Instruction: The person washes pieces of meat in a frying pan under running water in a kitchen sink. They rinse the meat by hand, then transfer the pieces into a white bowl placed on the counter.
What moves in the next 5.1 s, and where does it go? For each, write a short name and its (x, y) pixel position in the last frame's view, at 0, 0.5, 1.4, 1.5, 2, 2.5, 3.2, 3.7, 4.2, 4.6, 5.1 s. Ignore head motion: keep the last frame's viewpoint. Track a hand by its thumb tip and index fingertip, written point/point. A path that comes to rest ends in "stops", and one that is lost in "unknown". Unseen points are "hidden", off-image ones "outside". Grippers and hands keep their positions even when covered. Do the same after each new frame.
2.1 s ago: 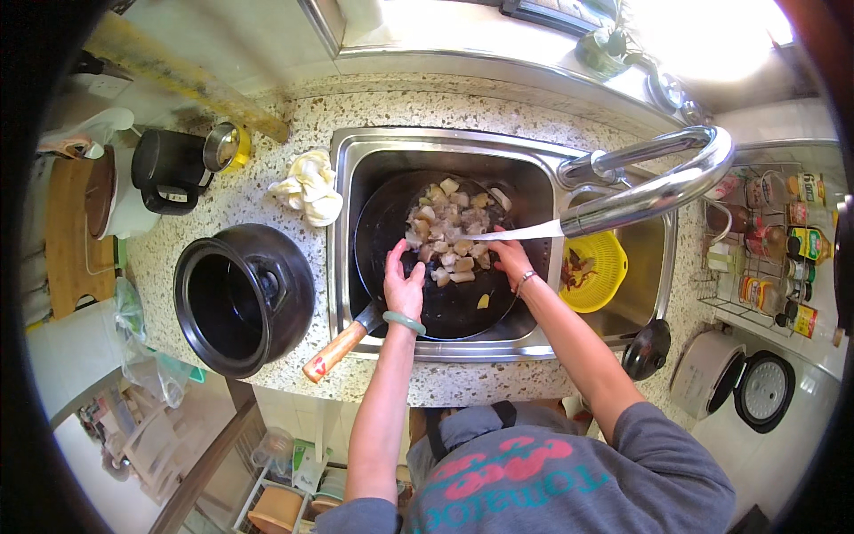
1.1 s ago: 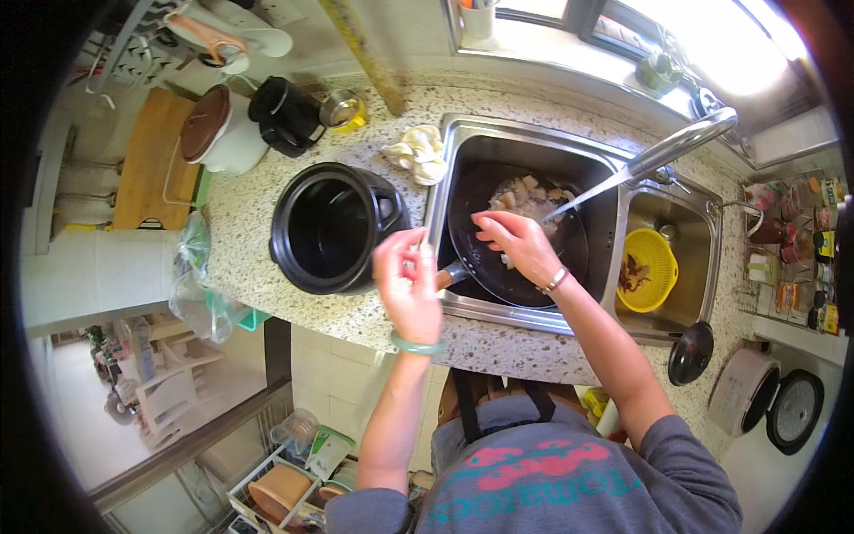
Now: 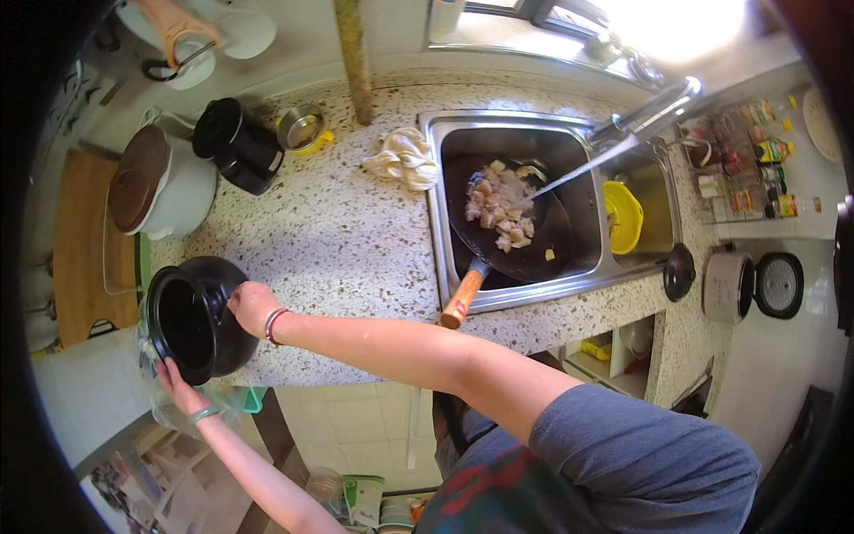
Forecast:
white ceramic bowl: hidden hidden hidden hidden (606, 353) (611, 405) (399, 368) (365, 255) (359, 264) (365, 254) (365, 254)
white ceramic lid: hidden hidden hidden hidden hidden (596, 398) (374, 328) (372, 247) (364, 254) (339, 261) (179, 324)
left hand: (164, 361)/(159, 357) (487, 263)/(491, 225) (630, 310)/(627, 307) (631, 305)/(631, 306) (611, 322)/(606, 315) (576, 398)/(569, 386) (318, 414)/(310, 366) (322, 297)/(325, 281) (315, 301)/(311, 290) (277, 317)/(257, 302) (191, 371)/(180, 378)
right hand: (228, 302)/(237, 304) (536, 225)/(533, 221) (639, 368)/(636, 354) (639, 371)/(636, 358) (615, 373)/(611, 368) (626, 415)/(616, 410) (489, 323)/(466, 304) (426, 231)/(419, 229) (397, 244)/(377, 202) (341, 266)/(321, 246) (169, 331)/(155, 322)

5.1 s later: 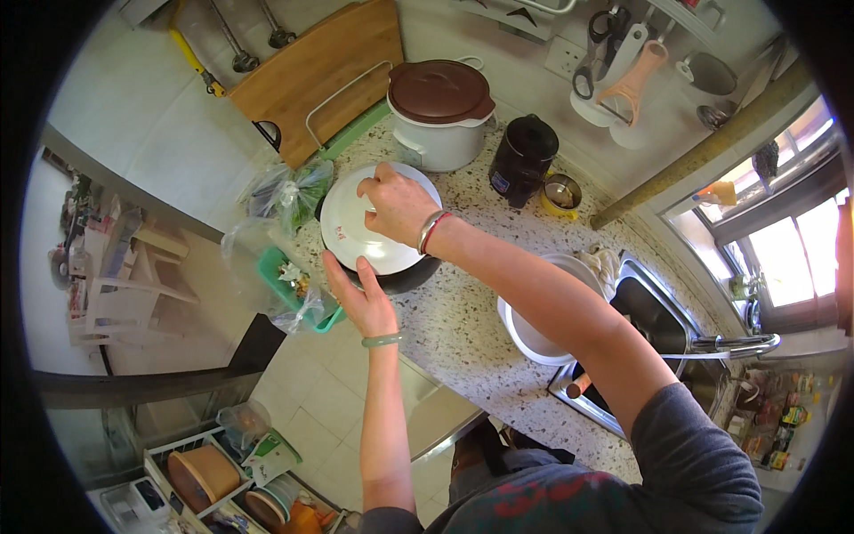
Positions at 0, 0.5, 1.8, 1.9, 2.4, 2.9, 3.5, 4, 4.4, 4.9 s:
white ceramic lid: (376, 218) (376, 223) (395, 217) stops
left hand: (362, 259)/(328, 250) (362, 261)/(333, 250) (600, 327)/(591, 317) (601, 327)/(591, 316) (602, 353)/(601, 345) (598, 331)/(588, 332) (598, 338)/(595, 328) (599, 330)/(590, 326) (593, 355)/(592, 344) (607, 342)/(593, 341)
right hand: (374, 213)/(367, 194) (367, 222)/(361, 201) (627, 349)/(622, 348) (623, 347)/(619, 348) (615, 373)/(617, 360) (601, 352)/(603, 342) (599, 357)/(603, 342) (603, 338)/(605, 334) (627, 368)/(624, 359) (604, 349)/(601, 344)

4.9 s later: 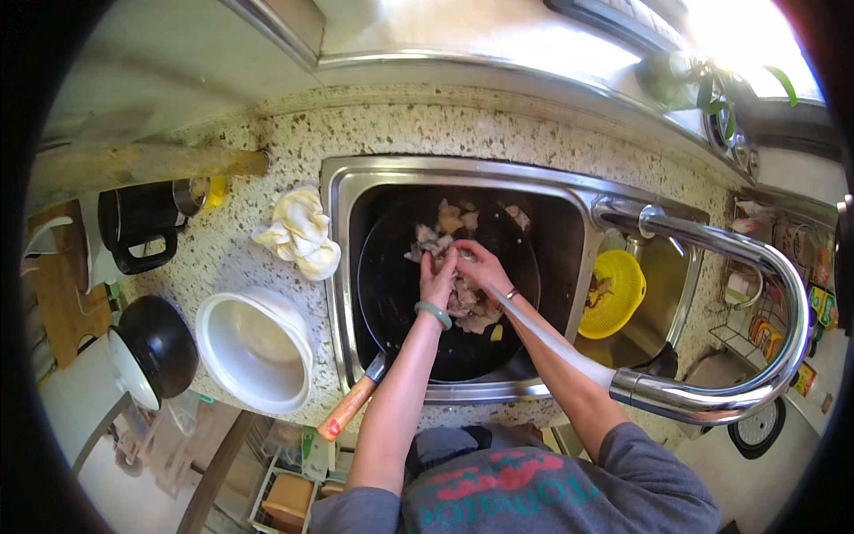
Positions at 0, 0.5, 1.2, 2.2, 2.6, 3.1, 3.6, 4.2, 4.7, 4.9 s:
single chunk of meat: hidden hidden hidden (457, 268) (464, 293) (453, 295) (461, 278) (470, 272) (468, 296) (459, 291)
left hand: (452, 249)/(443, 246) (430, 263)/(419, 256) (427, 241)/(413, 225) (446, 257)/(445, 254) (475, 288)/(466, 286) (461, 292)/(452, 288) (455, 275)/(452, 270) (452, 271)/(455, 265) (461, 265)/(469, 279) (448, 279)/(470, 270)
right hand: (454, 261)/(452, 250) (501, 236)/(502, 228) (482, 226)/(487, 209) (464, 251)/(457, 246) (484, 269)/(472, 282) (481, 274)/(463, 282) (482, 276)/(465, 270) (495, 256)/(476, 267) (482, 288)/(465, 286) (471, 279)/(457, 278)

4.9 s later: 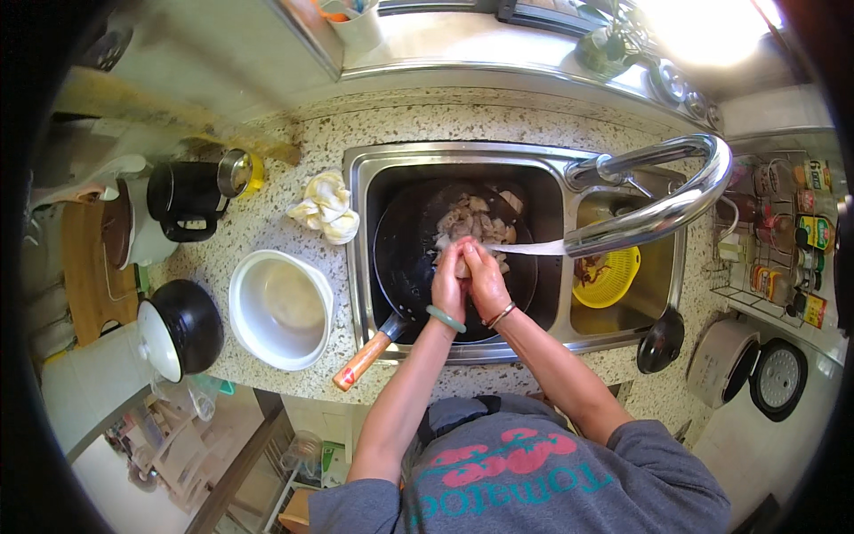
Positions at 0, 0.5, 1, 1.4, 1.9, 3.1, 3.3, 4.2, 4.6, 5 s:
single chunk of meat: (463, 267) (326, 306) (302, 323) stops
left hand: (450, 246)/(468, 239) (412, 260)/(422, 251) (447, 250)/(436, 244) (443, 236)/(427, 243) (439, 245)/(422, 238) (448, 238)/(443, 238) (446, 235)/(450, 242) (441, 243)/(433, 238) (435, 233)/(455, 239) (470, 236)/(463, 236)
right hand: (469, 244)/(457, 246) (313, 327)/(315, 303) (485, 239)/(491, 220) (451, 252)/(456, 233) (480, 230)/(489, 211) (456, 238)/(448, 235) (458, 258)/(451, 244) (443, 229)/(444, 213) (459, 260)/(455, 241) (484, 228)/(472, 237)

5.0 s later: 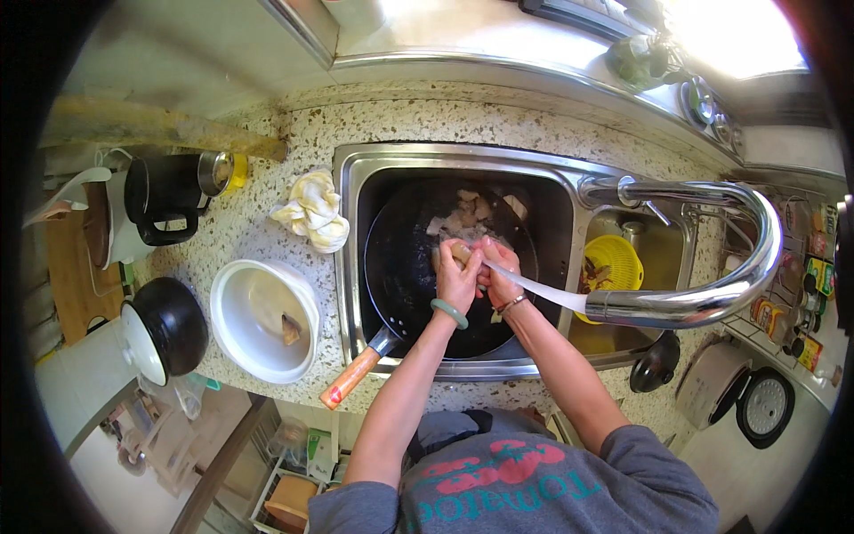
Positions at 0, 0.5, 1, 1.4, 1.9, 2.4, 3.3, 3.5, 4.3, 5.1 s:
small handful of meat pieces: (463, 255) (468, 274) (466, 288) (456, 298) (283, 316) (269, 293) stops
left hand: (473, 246)/(465, 244) (454, 252)/(465, 254) (456, 262)/(460, 260) (434, 279)/(446, 268) (245, 333)/(260, 306) (447, 269)/(440, 252) (445, 265)/(435, 248) (448, 252)/(449, 252) (442, 249)/(454, 262) (468, 247)/(460, 247)
right hand: (488, 237)/(474, 244) (480, 242)/(462, 252) (469, 271)/(469, 249) (466, 297)/(463, 276) (298, 331)/(288, 307) (492, 239)/(504, 212) (447, 252)/(444, 225) (463, 258)/(467, 245) (449, 258)/(443, 251) (461, 253)/(458, 231)

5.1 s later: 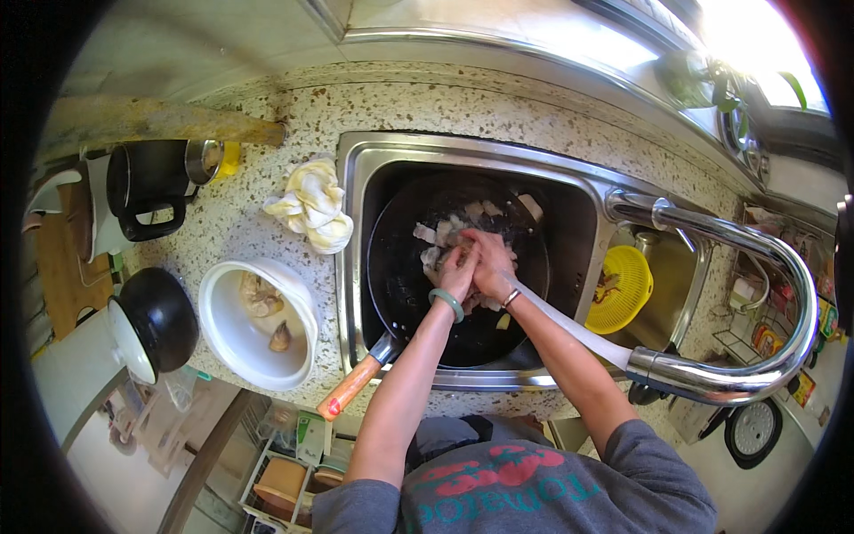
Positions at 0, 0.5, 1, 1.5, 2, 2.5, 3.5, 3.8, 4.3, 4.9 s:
large handful of meat pieces: (464, 256) (469, 257) (497, 268) (467, 264) (456, 268) (443, 256) (476, 316) (474, 326) (296, 373) (237, 362)
left hand: (477, 246)/(467, 244) (451, 241)/(455, 242) (498, 257)/(495, 248) (464, 242)/(468, 249) (455, 250)/(457, 244) (439, 244)/(433, 234) (452, 288)/(461, 280) (462, 298)/(463, 290) (274, 338)/(278, 321) (279, 363)/(267, 331)
right hand: (469, 253)/(467, 229) (471, 269)/(471, 237) (500, 271)/(509, 245) (483, 234)/(484, 218) (460, 240)/(466, 228) (452, 245)/(455, 221) (500, 273)/(476, 281) (493, 292)/(477, 297) (311, 350)/(298, 310) (435, 274)/(429, 260)

